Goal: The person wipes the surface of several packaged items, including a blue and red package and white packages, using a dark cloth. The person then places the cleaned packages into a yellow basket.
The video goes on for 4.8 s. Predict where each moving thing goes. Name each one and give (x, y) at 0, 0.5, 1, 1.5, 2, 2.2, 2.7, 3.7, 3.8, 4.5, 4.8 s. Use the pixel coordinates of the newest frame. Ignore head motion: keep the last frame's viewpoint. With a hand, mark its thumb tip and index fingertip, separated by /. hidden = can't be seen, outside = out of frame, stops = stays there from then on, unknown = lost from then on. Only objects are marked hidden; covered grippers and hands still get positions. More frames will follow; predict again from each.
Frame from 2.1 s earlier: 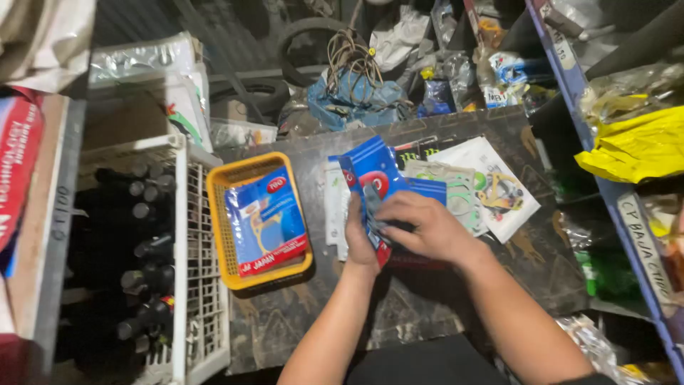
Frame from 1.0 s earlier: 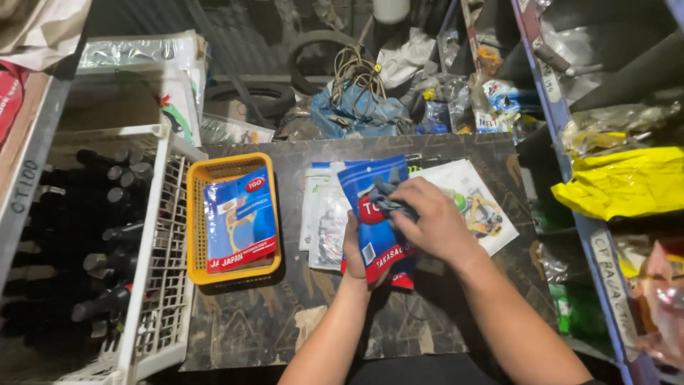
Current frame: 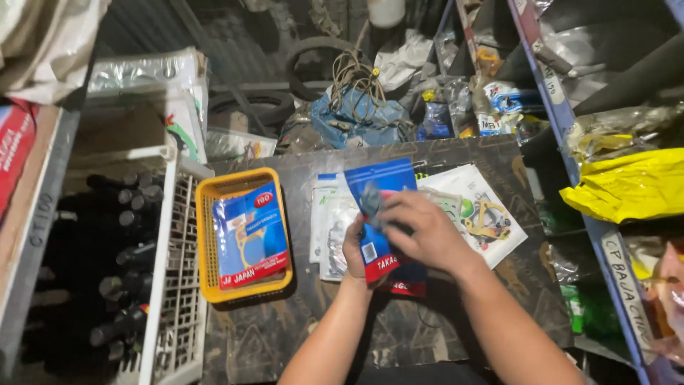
dark grey cloth: (377, 207) (389, 188) (388, 204) (421, 196) (406, 195) (373, 224) (390, 191) (369, 229) (377, 214) (400, 211) (423, 211)
blue and red TGO gasket package: (387, 218) (383, 216) (379, 220) (403, 215) (395, 220) (386, 221) (382, 220) (380, 217) (377, 222) (393, 217) (415, 225)
left hand: (356, 219)/(376, 203) (355, 218)/(375, 199) (340, 212)/(371, 198) (365, 219)/(393, 198) (363, 224)/(384, 204) (354, 223)/(381, 208) (360, 223)/(381, 211) (347, 211)/(377, 206) (350, 215)/(378, 206) (372, 215)/(397, 216) (390, 216)/(416, 206)
right hand: (384, 228)/(379, 221) (396, 210)/(394, 201) (394, 222)/(389, 211) (425, 212)/(419, 198) (416, 216)/(412, 205) (382, 244)/(379, 239) (391, 212)/(388, 207) (378, 247)/(373, 242) (388, 233)/(382, 226) (404, 239)/(401, 230) (432, 236)/(426, 227)

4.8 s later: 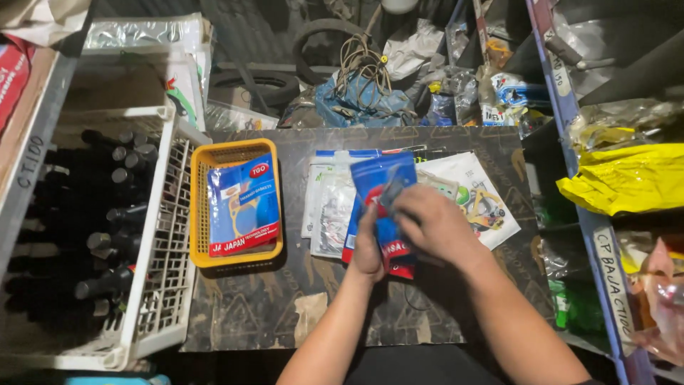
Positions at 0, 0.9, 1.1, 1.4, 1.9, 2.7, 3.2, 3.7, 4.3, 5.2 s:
dark grey cloth: (393, 192) (333, 206) (347, 211) (365, 175) (432, 227) (355, 196) (369, 170) (467, 201) (376, 206) (284, 182)
blue and red TGO gasket package: (386, 207) (355, 199) (369, 200) (378, 192) (391, 199) (353, 186) (366, 186) (405, 180) (333, 181) (235, 196)
left hand: (361, 196)/(390, 189) (316, 184)/(349, 181) (336, 188)/(365, 190) (352, 182)/(375, 180) (366, 189)/(384, 181) (351, 182)/(355, 167) (327, 197)/(354, 179) (375, 201)/(389, 172) (294, 200)/(277, 175) (241, 208)/(234, 188)
right hand: (400, 219)/(394, 209) (343, 223)/(335, 209) (343, 203)/(339, 190) (364, 196)/(358, 185) (417, 196)/(415, 173) (348, 190)/(347, 171) (371, 186)/(365, 174) (449, 173)/(442, 174) (351, 183)/(352, 176) (269, 183)/(297, 186)

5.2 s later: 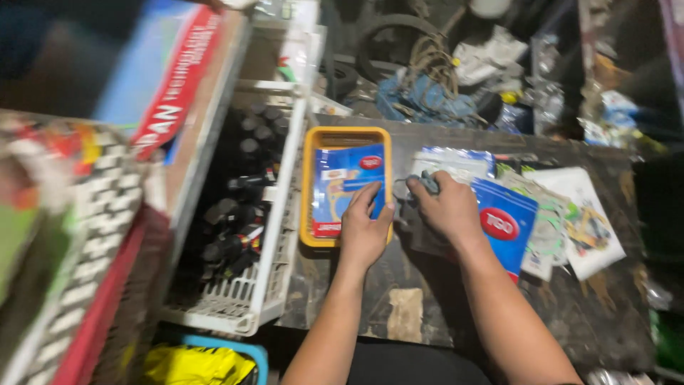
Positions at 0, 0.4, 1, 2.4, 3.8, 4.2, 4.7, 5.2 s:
dark grey cloth: (421, 184) (501, 208) (554, 219) (575, 219) (547, 205) (578, 195) (537, 208) (524, 196)
blue and red TGO gasket package: (348, 190) (363, 187) stops
blue and red TGO gasket package: (495, 230) (476, 233) (492, 236) (508, 224) (486, 214) (495, 225) (481, 219) (482, 218)
left hand: (392, 206)/(381, 185) (486, 226)/(473, 201) (515, 227)/(504, 214) (517, 200)/(540, 184) (487, 202)/(515, 190) (493, 218)/(513, 204) (468, 207)/(492, 197) (471, 202)/(497, 193)
right hand: (410, 183)/(429, 189) (489, 205)/(503, 209) (539, 227)/(553, 214) (566, 239)/(566, 217) (557, 221)/(556, 208) (573, 217)/(588, 183) (536, 230)/(530, 208) (519, 218)/(519, 206)

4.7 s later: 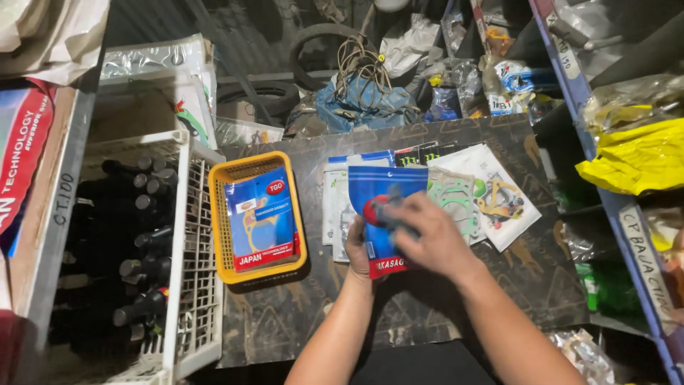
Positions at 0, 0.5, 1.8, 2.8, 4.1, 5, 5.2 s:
dark grey cloth: (391, 212) (377, 203) (360, 210) (370, 206) (396, 199) (334, 242) (345, 209)
blue and red TGO gasket package: (391, 219) (387, 219) (371, 220) (385, 216) (387, 226) (349, 221) (364, 215)
left hand: (355, 218)/(377, 202) (349, 214)/(376, 199) (327, 210)/(367, 201) (361, 211)/(385, 197) (348, 220)/(372, 202) (335, 214)/(389, 206) (337, 204)/(385, 187)
right hand: (397, 232)/(384, 214) (379, 224)/(373, 215) (364, 228)/(355, 223) (372, 229)/(366, 216) (395, 213)/(393, 196) (345, 253)/(341, 245) (341, 223)/(339, 212)

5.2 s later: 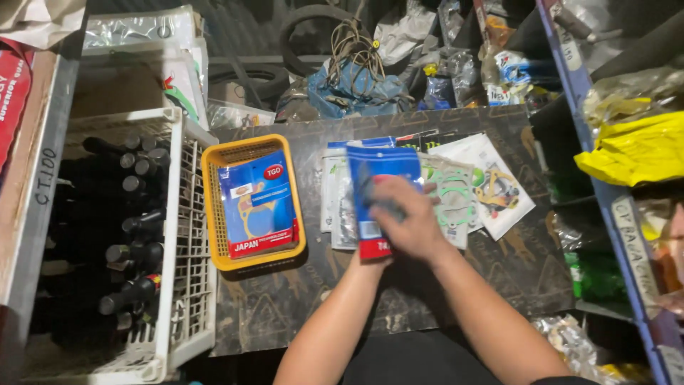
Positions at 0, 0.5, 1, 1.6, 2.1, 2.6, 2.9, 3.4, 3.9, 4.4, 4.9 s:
dark grey cloth: (374, 195) (423, 205) (391, 187) (356, 195) (382, 223) (444, 213) (432, 155) (438, 167) (477, 162) (392, 214) (364, 188)
blue and red TGO gasket package: (387, 202) (408, 206) (387, 209) (364, 211) (393, 208) (407, 206) (441, 227) (389, 195) (393, 196) (396, 210) (373, 218)
left hand: (361, 190)/(408, 174) (415, 197)/(432, 177) (341, 201)/(381, 176) (323, 208)/(354, 189) (365, 200)/(407, 171) (389, 202)/(407, 177) (424, 205)/(414, 182) (363, 194)/(360, 180) (378, 212)/(373, 198) (359, 200)/(396, 195) (352, 204)/(379, 202)
right hand: (370, 209)/(368, 198) (431, 219)/(425, 214) (394, 198)/(387, 184) (371, 209)/(361, 198) (397, 241)/(388, 239) (439, 212)/(432, 202) (430, 196)/(439, 174) (421, 185)/(438, 161) (453, 169)/(471, 158) (408, 229)/(395, 216) (365, 211)/(362, 182)

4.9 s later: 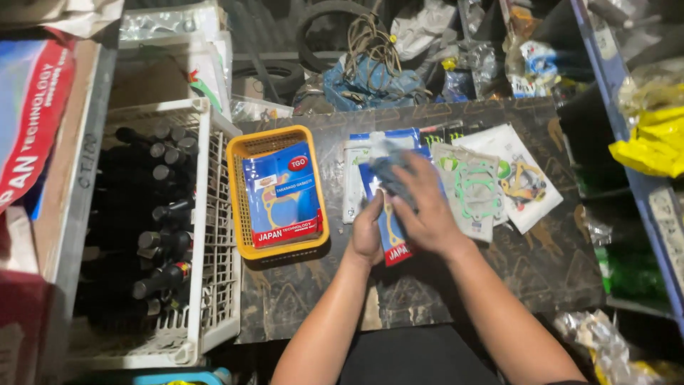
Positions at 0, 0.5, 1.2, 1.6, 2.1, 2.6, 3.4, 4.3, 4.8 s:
dark grey cloth: (392, 173) (424, 173) (458, 161) (426, 164) (412, 167) (416, 201) (395, 189) (426, 182) (412, 181)
blue and red TGO gasket package: (398, 205) (418, 197) (445, 193) (430, 191) (411, 178) (421, 170) (386, 175) (415, 180) (403, 186)
left hand: (376, 191)/(403, 190) (389, 184)/(418, 185) (414, 184)/(443, 179) (397, 177)/(426, 178) (371, 181)/(394, 168) (372, 178)/(414, 162) (371, 194)/(400, 170) (388, 196)/(416, 169) (360, 183)/(412, 158)
right hand: (393, 196)/(391, 167) (439, 195)/(418, 174) (467, 187)/(457, 163) (418, 188)/(418, 162) (412, 192)/(408, 165) (428, 218)/(414, 200) (418, 205)/(400, 189) (441, 195)/(426, 180) (408, 196)/(403, 179)

